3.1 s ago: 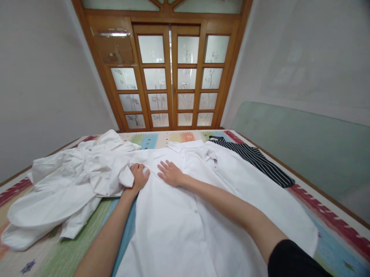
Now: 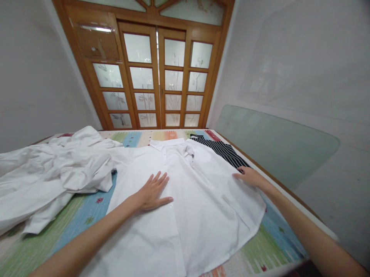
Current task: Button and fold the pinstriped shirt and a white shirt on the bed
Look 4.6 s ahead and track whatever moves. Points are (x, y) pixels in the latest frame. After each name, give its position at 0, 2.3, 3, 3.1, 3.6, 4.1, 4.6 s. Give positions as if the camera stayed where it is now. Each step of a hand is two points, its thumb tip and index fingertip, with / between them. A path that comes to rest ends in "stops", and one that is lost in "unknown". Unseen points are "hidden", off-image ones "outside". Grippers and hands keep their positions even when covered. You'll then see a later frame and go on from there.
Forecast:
white button-up shirt: (176, 200) (170, 195) stops
right hand: (234, 174)/(235, 171) (184, 152)/(182, 144) (181, 152)/(179, 151) (185, 147)/(183, 148) (198, 147)/(196, 145) (196, 148)/(195, 148) (195, 148)/(196, 144)

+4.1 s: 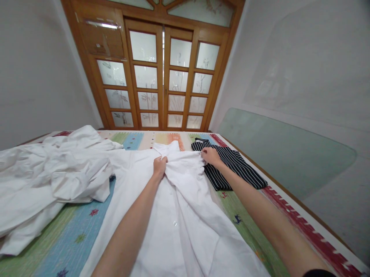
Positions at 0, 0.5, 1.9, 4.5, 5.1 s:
left hand: (166, 159)/(165, 163) (162, 158)/(162, 161) (162, 151)/(162, 158) unknown
right hand: (202, 154)/(200, 154) (201, 155)/(202, 150) (206, 156)/(206, 152) (198, 141)/(194, 143) (206, 144)/(203, 145)

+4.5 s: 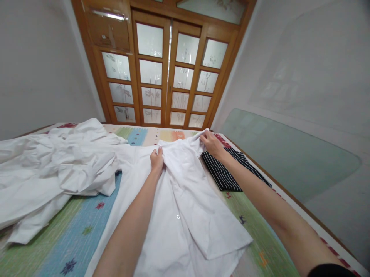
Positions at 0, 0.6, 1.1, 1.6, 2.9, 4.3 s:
right hand: (204, 140)/(200, 142) (212, 143)/(209, 144) (212, 138)/(216, 142) (233, 154)/(235, 153) (185, 146)/(183, 146) (183, 149)/(180, 148)

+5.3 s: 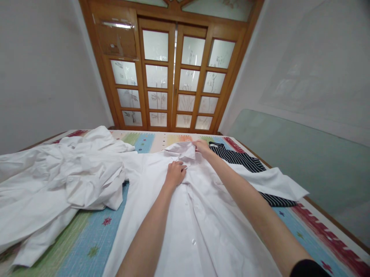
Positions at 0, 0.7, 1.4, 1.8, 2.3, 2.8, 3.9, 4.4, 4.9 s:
left hand: (184, 169)/(187, 168) (184, 170)/(188, 168) (168, 157)/(164, 155) (166, 157)/(162, 153) (170, 160)/(171, 152) (177, 160)/(178, 156) (188, 164)/(184, 157) (184, 164)/(186, 164) (185, 166)/(187, 168)

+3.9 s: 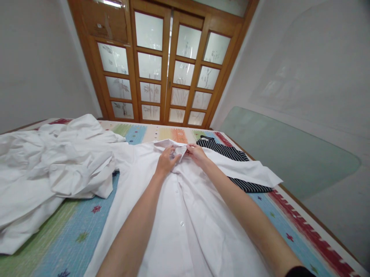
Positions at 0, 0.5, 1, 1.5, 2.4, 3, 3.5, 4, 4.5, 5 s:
white button-up shirt: (180, 200) (181, 199) (181, 199) (181, 198) (177, 194) (177, 194) (174, 193) (173, 189) stops
left hand: (179, 155)/(176, 148) (176, 155)/(177, 156) (176, 158)/(179, 159) (176, 159)/(178, 158) (170, 154)/(171, 155) (170, 155)/(168, 152) (166, 151)/(163, 146) (162, 143)/(165, 143) (161, 140)/(161, 141) (162, 140)/(164, 139)
right hand: (184, 146)/(188, 146) (185, 145)/(190, 144) (182, 144)/(186, 143) (183, 146)/(184, 142) (179, 145)/(176, 145) (178, 145)/(176, 142) (173, 149)/(174, 147) (177, 147)/(174, 146) (176, 148)/(173, 147) (174, 149)/(172, 150)

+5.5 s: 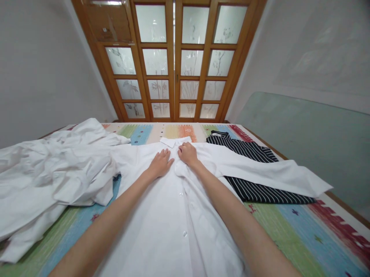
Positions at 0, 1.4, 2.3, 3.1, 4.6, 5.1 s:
white button-up shirt: (181, 197) (180, 225) (181, 218) (185, 216) (181, 215) (182, 214)
left hand: (172, 160)/(171, 154) (175, 168)/(176, 166) (177, 171)/(178, 164) (177, 173)/(178, 165) outside unknown
right hand: (180, 150)/(179, 151) outside outside outside outside outside

